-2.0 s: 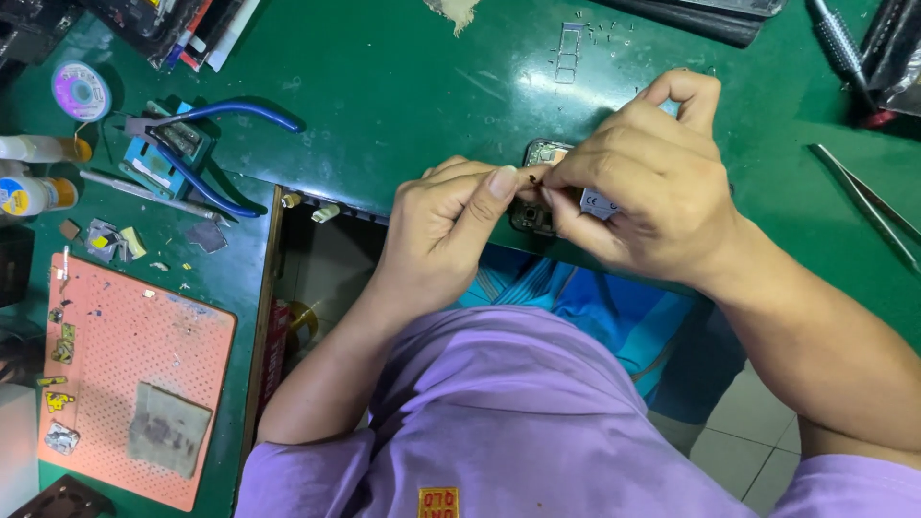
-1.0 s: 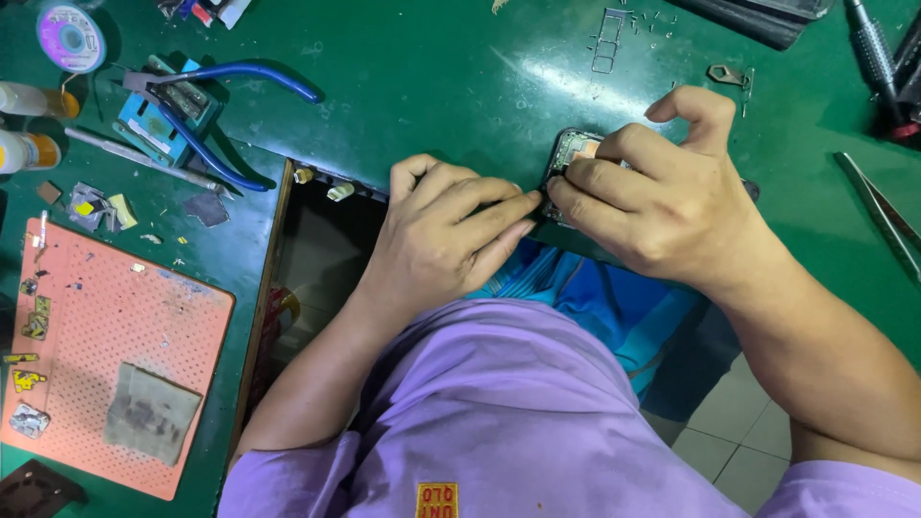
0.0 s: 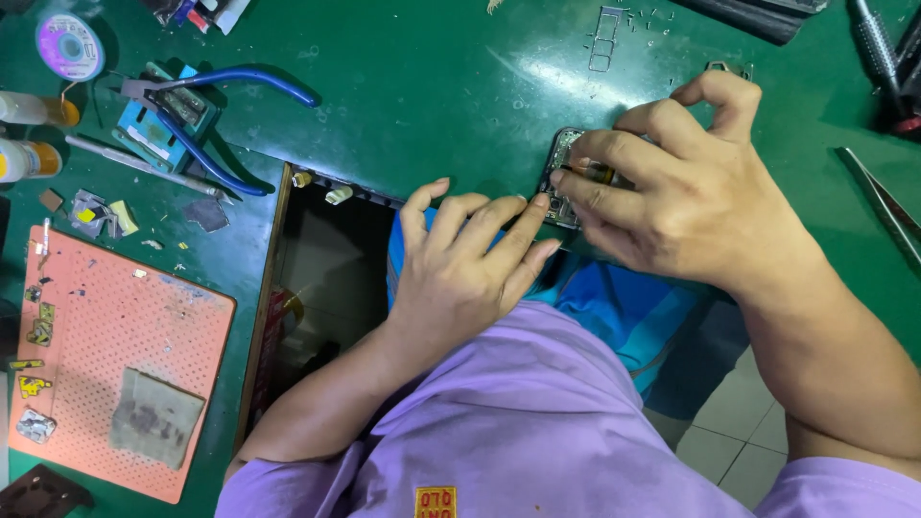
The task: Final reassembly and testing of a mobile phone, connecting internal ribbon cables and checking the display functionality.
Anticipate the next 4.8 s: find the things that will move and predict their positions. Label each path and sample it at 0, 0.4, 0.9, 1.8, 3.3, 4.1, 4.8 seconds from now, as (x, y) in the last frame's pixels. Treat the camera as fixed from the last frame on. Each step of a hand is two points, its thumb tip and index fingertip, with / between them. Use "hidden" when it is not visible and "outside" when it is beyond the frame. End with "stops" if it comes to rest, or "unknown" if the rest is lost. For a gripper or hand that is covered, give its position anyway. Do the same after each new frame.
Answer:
left hand: (555, 237)/(545, 203) (556, 238)/(542, 204) (561, 242)/(544, 199) (562, 247)/(544, 201) (566, 221)/(559, 162) (562, 213)/(558, 173) (509, 213)/(516, 200)
right hand: (565, 185)/(560, 177) (565, 185)/(556, 175) (565, 185)/(556, 172) (564, 194)/(549, 176) (580, 199)/(583, 194) (583, 195)/(590, 158) (563, 181)/(553, 182)

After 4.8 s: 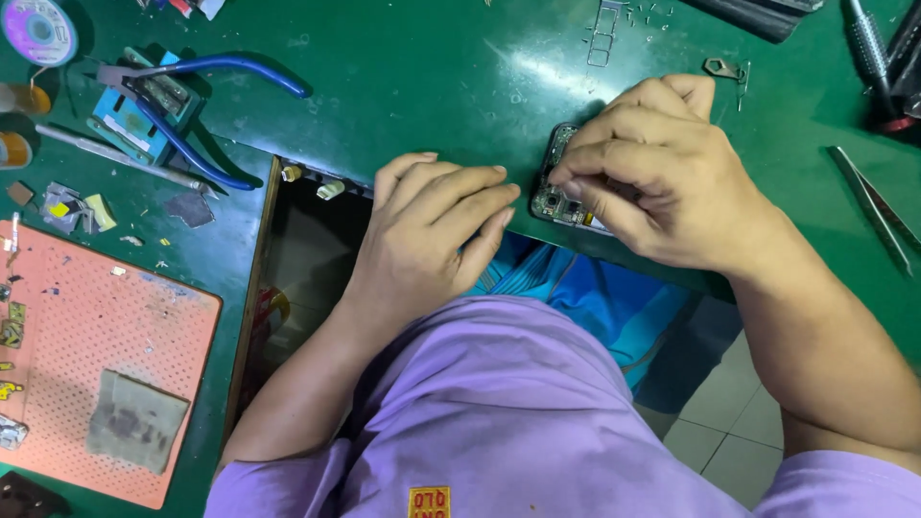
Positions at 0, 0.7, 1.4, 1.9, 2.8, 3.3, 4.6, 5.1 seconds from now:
left hand: (508, 208)/(515, 195) (517, 222)/(521, 201) (514, 220)/(535, 196) (517, 224)/(539, 195) (530, 225)/(541, 188) (529, 225)/(542, 188) (517, 251)/(518, 205) (532, 244)/(534, 194)
right hand: (563, 175)/(552, 177) (559, 177)/(548, 167) (548, 171)/(556, 147) (566, 179)/(559, 176) (571, 183)/(559, 169) (560, 191)/(550, 166) (641, 267)/(675, 146) (609, 268)/(643, 169)

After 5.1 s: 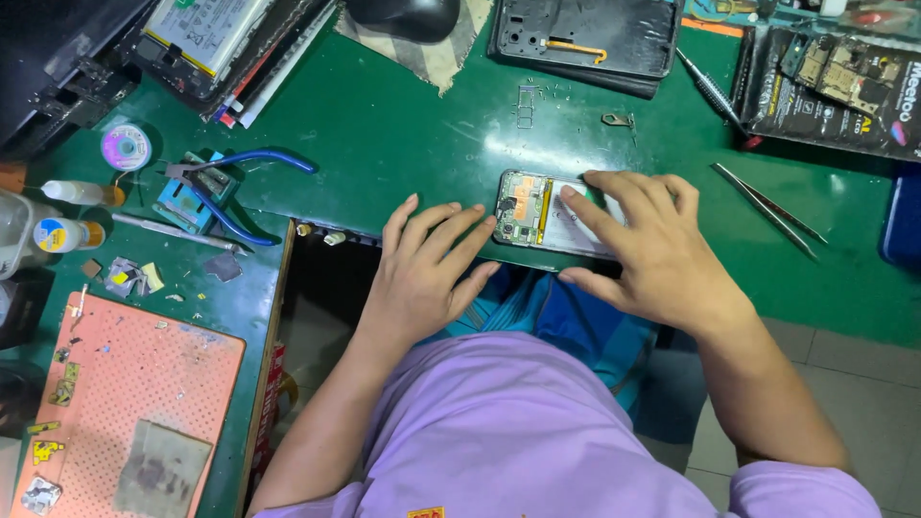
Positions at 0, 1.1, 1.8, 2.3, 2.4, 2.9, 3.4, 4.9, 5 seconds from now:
opened smartphone with exposed battery: (571, 217) (571, 217) (571, 217) (571, 217) (571, 217) (571, 217) (571, 217) (574, 203) (572, 195)
left hand: (497, 261)/(492, 222) (517, 258)/(506, 202) (541, 236)/(525, 205) (494, 210)/(485, 189) (494, 210)/(484, 190) (508, 225)/(505, 212) (515, 249)/(511, 209) (530, 213)/(525, 198) (531, 204)/(525, 191)
right hand: (562, 274)/(569, 193) (552, 266)/(546, 197) (555, 260)/(549, 196) (554, 260)/(543, 200) (554, 262)/(543, 200) (548, 269)/(540, 199) (538, 276)/(540, 202) (618, 221)/(602, 213) (624, 210)/(606, 198)

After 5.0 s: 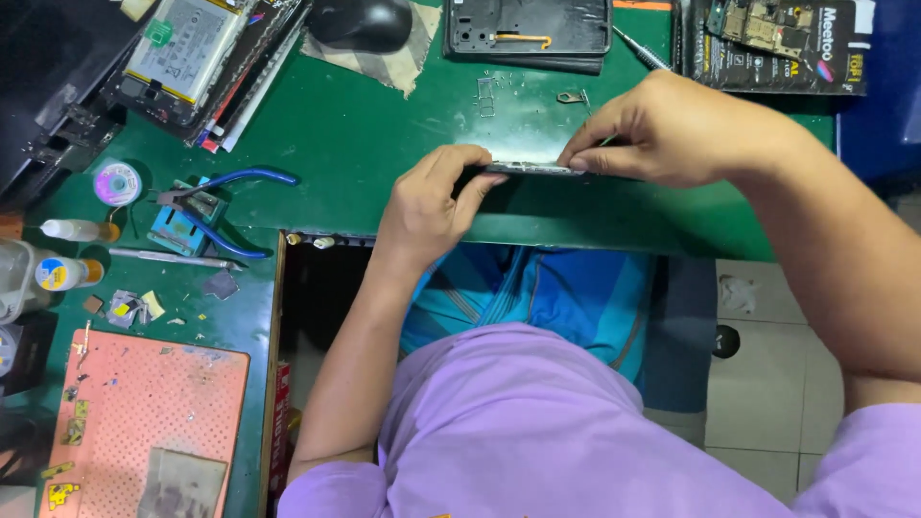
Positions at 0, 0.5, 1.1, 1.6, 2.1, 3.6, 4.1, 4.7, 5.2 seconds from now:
opened smartphone with exposed battery: (535, 168) (554, 177) (568, 182) (556, 163) (544, 160) (522, 160) (517, 172) (520, 180) (533, 176)
multi-head charging cable with blue-lit USB tester: hidden hidden hidden outside outside (818, 187) (823, 216) (830, 197) (807, 189)
left hand: (497, 178)/(489, 165) (505, 194)/(500, 166) (527, 205)/(528, 176) (517, 165)/(519, 150) (504, 153)/(497, 141) (474, 144)/(465, 134) (472, 150)/(465, 141) (480, 155)/(473, 145) (493, 152)/(486, 142)
right hand: (582, 170)/(565, 163) (577, 198)/(575, 183) (847, 227)/(843, 225) (899, 178)/(903, 165) (897, 310)/(855, 305) (696, 213)/(697, 204) (684, 200)/(679, 189) (681, 192)/(672, 191) (665, 192)/(658, 187)

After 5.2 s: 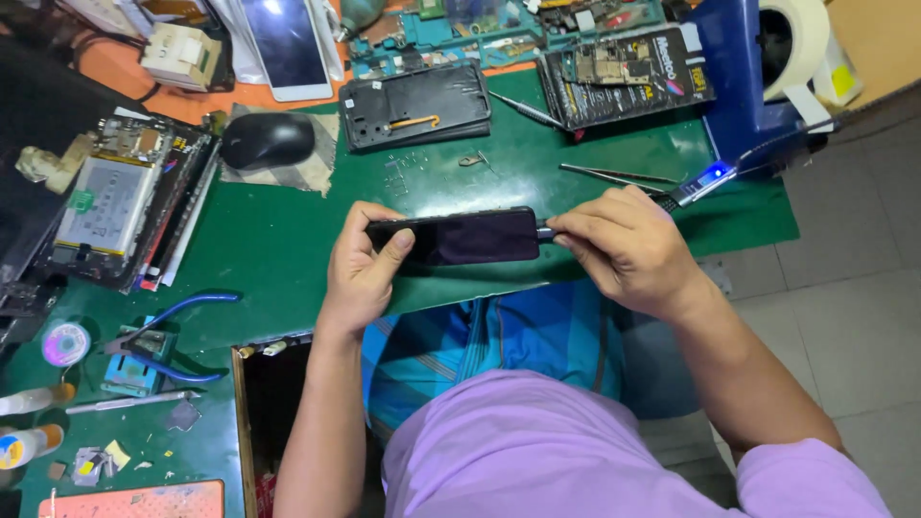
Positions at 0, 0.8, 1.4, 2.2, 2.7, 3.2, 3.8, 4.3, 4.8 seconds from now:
opened smartphone with exposed battery: (455, 237) (467, 235) (468, 235) (470, 237) (470, 237) (465, 237) (469, 240) (488, 247) (491, 250)
multi-head charging cable with blue-lit USB tester: (668, 201) (656, 191) (653, 187) (656, 189) (657, 191) (648, 189) (650, 190) (663, 197) (662, 195)
left hand: (407, 229)/(401, 221) (426, 233)/(422, 225) (427, 232)/(422, 222) (433, 238)/(424, 223) (433, 240)/(424, 225) (433, 238)/(423, 221) (436, 241)/(426, 224) (459, 266)/(442, 247) (447, 268)/(444, 261)
right hand: (558, 231)/(551, 227) (524, 241)/(536, 195) (517, 240)/(527, 195) (520, 240)/(529, 203) (520, 241)/(530, 202) (517, 243)/(536, 185) (521, 243)/(541, 188) (550, 236)/(560, 245) (560, 238)/(570, 249)

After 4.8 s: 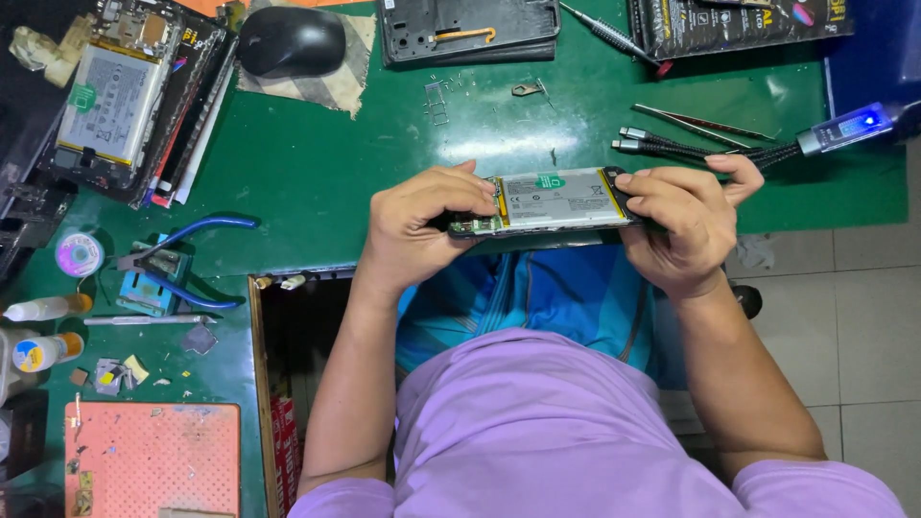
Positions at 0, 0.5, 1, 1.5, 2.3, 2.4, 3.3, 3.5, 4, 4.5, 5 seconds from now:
left hand: (490, 218)/(489, 210) (486, 222)/(490, 186) (496, 213)/(492, 191) (494, 203)/(485, 163) (499, 204)/(490, 187) (499, 206)/(490, 186) (354, 181)/(356, 82) (276, 172)/(310, 85) (256, 171)/(301, 89) (428, 223)/(457, 199) (452, 213)/(463, 199)
right hand: (627, 195)/(638, 210) (631, 196)/(637, 212) (632, 199)/(637, 214) (603, 190)/(632, 184) (622, 186)/(629, 209) (628, 186)/(632, 209) (622, 190)/(633, 194) (613, 199)/(625, 201) (596, 198)/(607, 200) (600, 199)/(606, 192) (606, 190)/(609, 193)

